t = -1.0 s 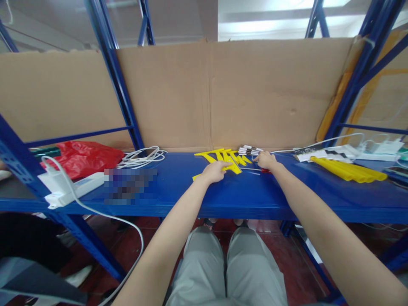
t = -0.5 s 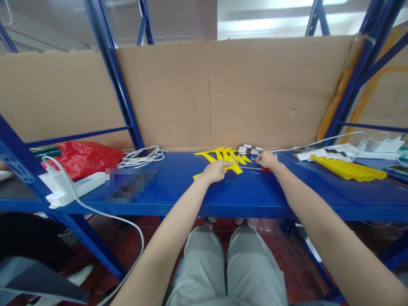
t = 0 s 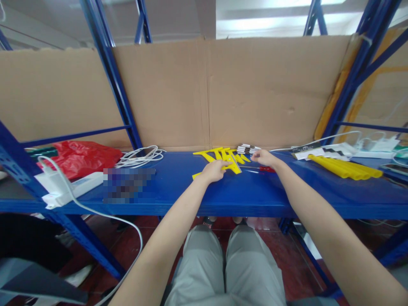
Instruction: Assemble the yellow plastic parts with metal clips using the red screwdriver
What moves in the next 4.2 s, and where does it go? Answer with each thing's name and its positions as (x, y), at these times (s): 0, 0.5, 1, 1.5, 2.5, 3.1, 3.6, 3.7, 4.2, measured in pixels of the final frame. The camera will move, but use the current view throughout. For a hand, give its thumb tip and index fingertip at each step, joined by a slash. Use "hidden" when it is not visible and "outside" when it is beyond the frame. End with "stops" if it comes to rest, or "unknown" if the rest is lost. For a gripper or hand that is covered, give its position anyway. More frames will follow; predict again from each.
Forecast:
left hand: (224, 170)/(231, 164) (224, 171)/(231, 164) (224, 171)/(231, 164) (224, 171)/(231, 165) (226, 167)/(234, 162) (226, 150)/(224, 138) (232, 163)/(232, 154) (233, 164)/(233, 155) (233, 165)/(233, 158)

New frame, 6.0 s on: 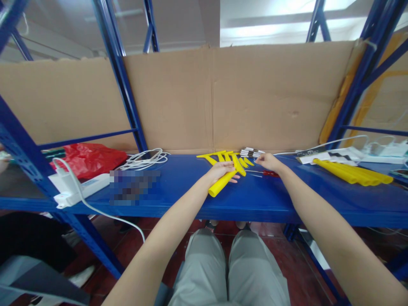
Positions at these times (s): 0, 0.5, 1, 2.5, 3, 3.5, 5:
yellow T-shaped plastic handle: (225, 179) (224, 177) (223, 178) (219, 173) stops
red-handled screwdriver: (265, 173) (265, 173) (265, 173) (262, 173) (266, 165) (263, 161) (263, 162)
left hand: (235, 169)/(237, 162) (235, 168)/(238, 162) (235, 167)/(238, 161) (224, 162)/(226, 154) stops
right hand: (255, 161)/(254, 164) (236, 157)/(240, 160) (236, 158)/(239, 160) (260, 174)/(266, 175) (262, 169)/(265, 167) (259, 164)/(261, 162) (259, 165)/(262, 163)

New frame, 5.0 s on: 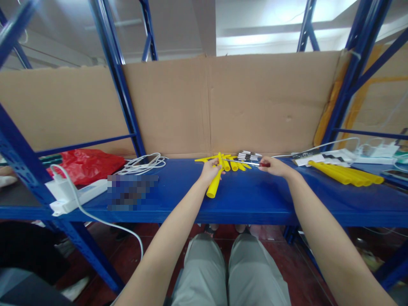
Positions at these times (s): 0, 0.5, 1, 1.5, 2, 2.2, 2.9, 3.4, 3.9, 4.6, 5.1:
red-handled screwdriver: (260, 165) (260, 165) (260, 164) (259, 163) (259, 163) (259, 163) (259, 162) (259, 168) (258, 172) (256, 165) (256, 157)
right hand: (257, 168)/(259, 166) (257, 167)/(260, 166) (257, 168)/(260, 166) (256, 166)/(260, 165) (255, 166)/(259, 164) (255, 166)/(259, 164) (256, 165)/(260, 164) (254, 168)/(258, 172) (256, 179)/(261, 171) (256, 167)/(258, 161) (263, 148)/(269, 150)

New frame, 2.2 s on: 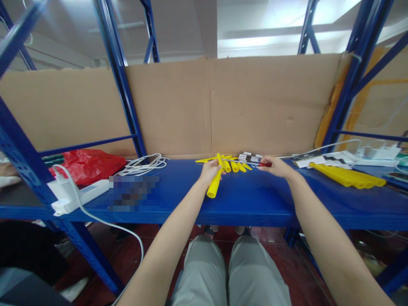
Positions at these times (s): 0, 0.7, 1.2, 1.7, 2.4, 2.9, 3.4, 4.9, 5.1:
red-handled screwdriver: (259, 164) (260, 164) (260, 169) (259, 173) (257, 167) (256, 159) (255, 156) stops
right hand: (256, 167)/(260, 166) (256, 167)/(260, 165) (255, 170)/(259, 173) (257, 180)/(261, 173) (257, 168)/(259, 163) (264, 150)/(270, 152) (267, 144)/(270, 148) (271, 143)/(274, 151) (272, 141)/(277, 153)

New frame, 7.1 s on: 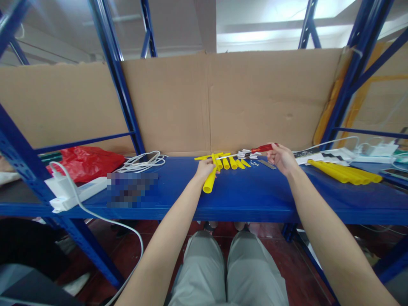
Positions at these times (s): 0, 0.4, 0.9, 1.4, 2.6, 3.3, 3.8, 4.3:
right hand: (267, 140)/(268, 145) (267, 139)/(271, 150) (269, 138)/(267, 148) (267, 140)/(273, 149) (268, 139)/(271, 152) (269, 140)/(266, 146) (264, 142)/(268, 151) (267, 142)/(271, 154)

